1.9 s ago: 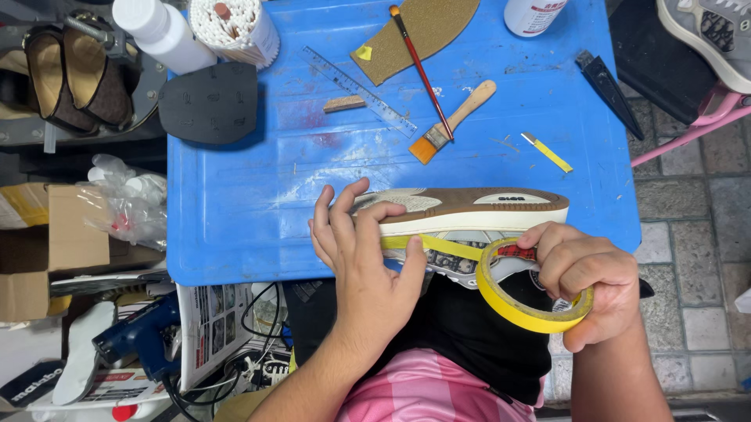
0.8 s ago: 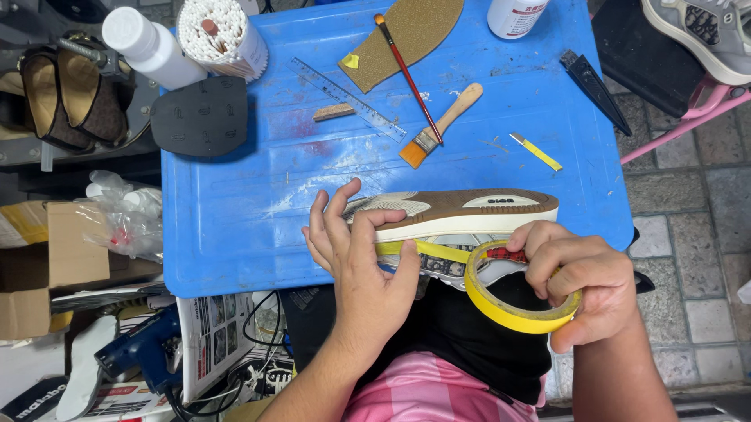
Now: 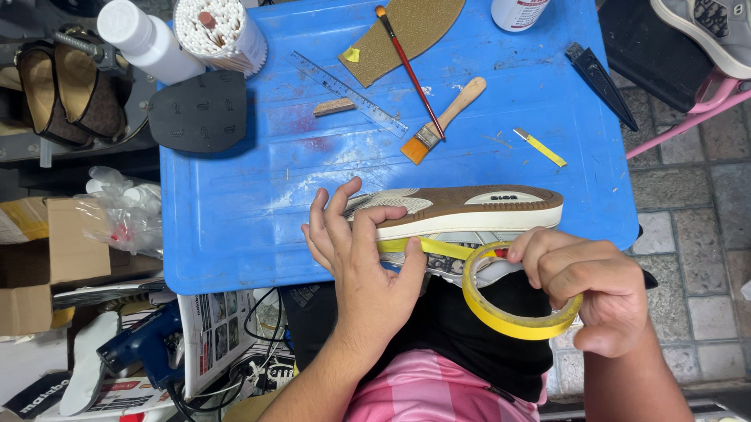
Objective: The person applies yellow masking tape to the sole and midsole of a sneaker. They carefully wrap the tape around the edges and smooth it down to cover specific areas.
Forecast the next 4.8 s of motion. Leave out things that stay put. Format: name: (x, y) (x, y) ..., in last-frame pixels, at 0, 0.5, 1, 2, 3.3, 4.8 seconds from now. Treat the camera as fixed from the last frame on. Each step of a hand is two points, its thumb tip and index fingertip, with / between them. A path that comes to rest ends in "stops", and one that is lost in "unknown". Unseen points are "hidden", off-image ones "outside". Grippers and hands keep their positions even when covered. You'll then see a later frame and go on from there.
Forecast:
roll of yellow masking tape: (522, 290) (520, 284) (514, 292) (510, 290) (511, 294) (551, 274)
left hand: (416, 245)/(398, 216) (417, 249)/(400, 219) (417, 248)/(398, 220) (424, 246)/(395, 220) (422, 248)/(396, 222) (434, 240)/(404, 217)
right hand: (585, 345)/(562, 310) (551, 342)/(538, 295) (568, 367)/(553, 307) (555, 363)/(553, 302) (544, 373)/(554, 310) (574, 323)/(576, 276)

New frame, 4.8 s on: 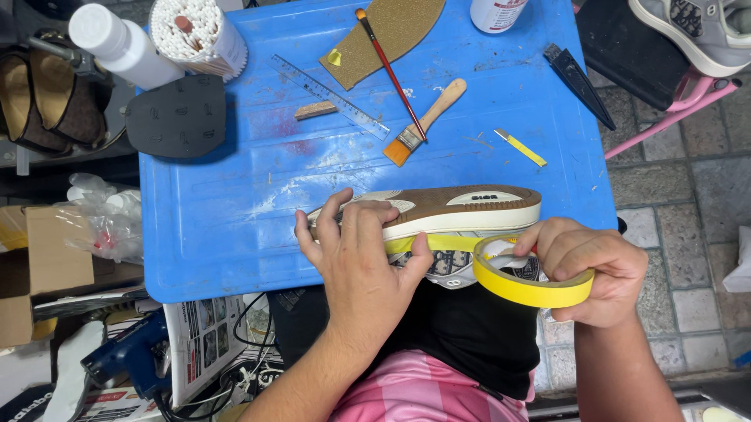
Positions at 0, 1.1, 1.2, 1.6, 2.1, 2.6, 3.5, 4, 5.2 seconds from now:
roll of yellow masking tape: (534, 271) (513, 303) (512, 304) (507, 312) (507, 304) (502, 321) (502, 305) (502, 302) (508, 293)
left hand: (420, 239)/(389, 215) (427, 261)/(409, 232) (428, 261)/(408, 232) (422, 260)/(411, 228) (425, 263)/(408, 230) (428, 272)/(409, 226) (430, 260)/(408, 226) (428, 258)/(408, 226) (437, 248)/(420, 216)
right hand: (556, 319)/(558, 272) (508, 357)/(529, 321) (504, 358)/(526, 319) (498, 368)/(523, 334) (497, 358)/(521, 325) (497, 378)/(522, 347) (491, 355)/(518, 330) (484, 349)/(515, 325) (491, 342)/(523, 316)

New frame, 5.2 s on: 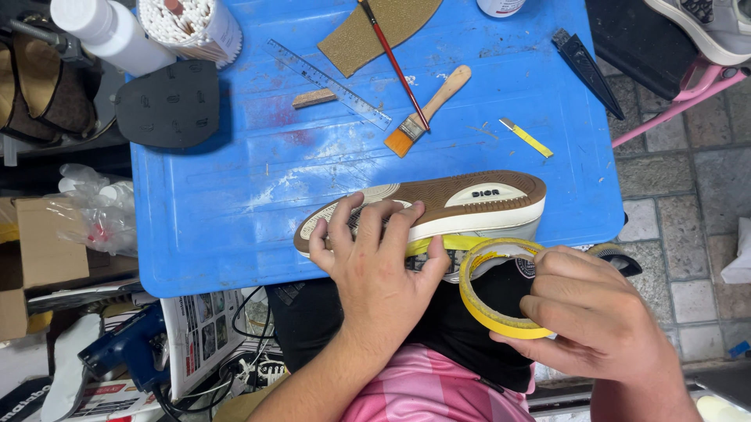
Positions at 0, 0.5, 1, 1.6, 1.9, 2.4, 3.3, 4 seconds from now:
roll of yellow masking tape: (510, 288) (516, 291) (523, 287) (528, 286) (527, 289) (530, 282) (541, 281) (566, 272)
left hand: (437, 241)/(419, 209) (441, 243)/(431, 207) (443, 239)/(430, 208) (449, 243)/(433, 203) (451, 244)/(436, 203) (453, 231)/(437, 197) (455, 240)/(431, 202) (461, 239)/(433, 205)
right hand: (492, 339)/(526, 312) (502, 344)/(532, 317) (511, 334)/(542, 308) (514, 333)/(545, 307) (513, 338)/(545, 313) (517, 325)/(548, 301) (530, 330)/(558, 295) (551, 321)/(584, 289)

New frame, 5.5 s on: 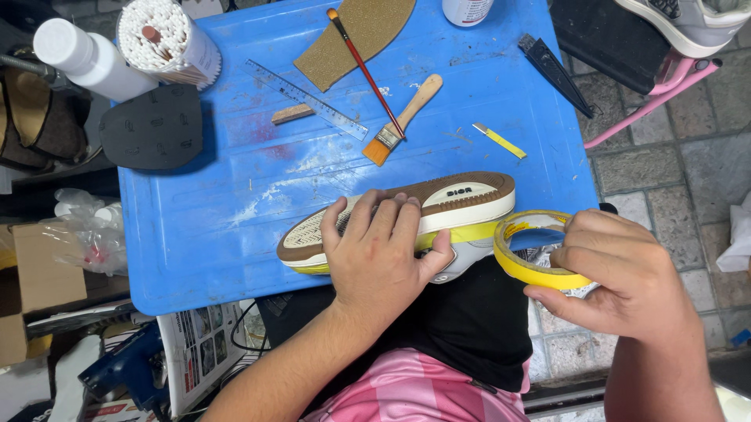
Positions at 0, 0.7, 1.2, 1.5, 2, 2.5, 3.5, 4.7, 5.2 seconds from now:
roll of yellow masking tape: (544, 250) (546, 248) (546, 244) (544, 243) (546, 240) (549, 245) (554, 238) (559, 223) (560, 217)
left hand: (442, 228)/(410, 205) (451, 224)/(448, 185) (453, 223)/(445, 187) (452, 222)/(443, 197) (459, 218)/(448, 197) (437, 239)/(449, 177) (440, 232)/(446, 180) (466, 215)/(446, 181) (476, 209)/(468, 187)
right hand: (529, 289)/(557, 269) (530, 284)/(559, 267) (531, 279)/(557, 260) (528, 278)/(556, 257) (527, 276)/(556, 257) (529, 280)/(565, 266) (534, 272)/(564, 251) (538, 257)/(570, 236) (542, 251)/(571, 230)

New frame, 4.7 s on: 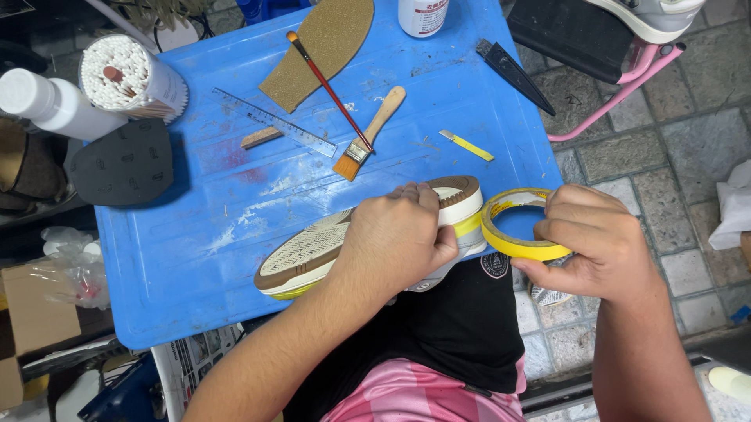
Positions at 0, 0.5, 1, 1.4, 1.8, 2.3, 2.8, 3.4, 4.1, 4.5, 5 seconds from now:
grey and white sneaker with brown sole: (377, 243) (377, 237) (377, 237) (377, 238) (376, 248) (364, 364) (366, 352) (372, 348) stops
roll of yellow masking tape: (528, 224) (529, 218) (529, 216) (528, 217) (527, 219) (481, 314) (424, 319) (430, 294) (428, 282) (428, 274) (425, 275)
left hand: (439, 223)/(418, 191) (447, 216)/(438, 196) (454, 213)/(444, 190) (453, 253)/(455, 164) (448, 270)/(438, 170) (401, 394)/(402, 240) (374, 345)/(386, 262) (379, 333)/(393, 263) (389, 329)/(390, 256) (387, 323)/(386, 254) (382, 318)/(384, 260)
right hand: (512, 260)/(540, 236) (515, 253)/(541, 231) (516, 248)/(540, 232) (516, 248)/(536, 232) (517, 248)/(540, 230) (482, 376)/(490, 317) (419, 380)/(439, 336) (419, 347)/(455, 316) (417, 340)/(447, 308) (418, 328)/(447, 301) (415, 329)/(439, 297)

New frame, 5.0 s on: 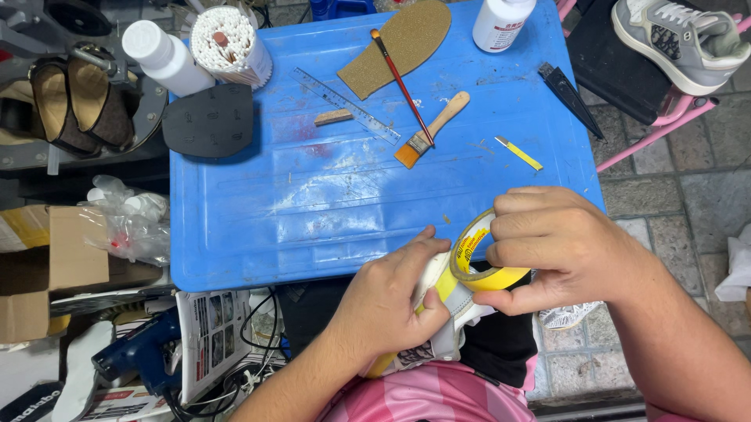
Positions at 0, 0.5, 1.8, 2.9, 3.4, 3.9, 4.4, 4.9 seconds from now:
grey and white sneaker with brown sole: (422, 316) (426, 321) (432, 326) (436, 328) (439, 330) (439, 330) (435, 329) (415, 326)
roll of yellow masking tape: (493, 249) (494, 256) (518, 257) (515, 252) (510, 254) (513, 258) (503, 263) (474, 255)
left hand: (431, 292)/(442, 239) (433, 298)/(441, 249) (444, 322)/(442, 262) (450, 314)/(442, 269) (444, 313)/(445, 279) (431, 323)/(444, 275) (432, 315)/(434, 270) (417, 287)/(417, 267)
right hand: (476, 296)/(506, 269) (477, 297)/(512, 272) (474, 278)/(527, 286) (465, 282)/(535, 288) (463, 291)/(526, 285) (464, 293)/(527, 282) (457, 292)/(506, 274) (437, 279)/(474, 250)

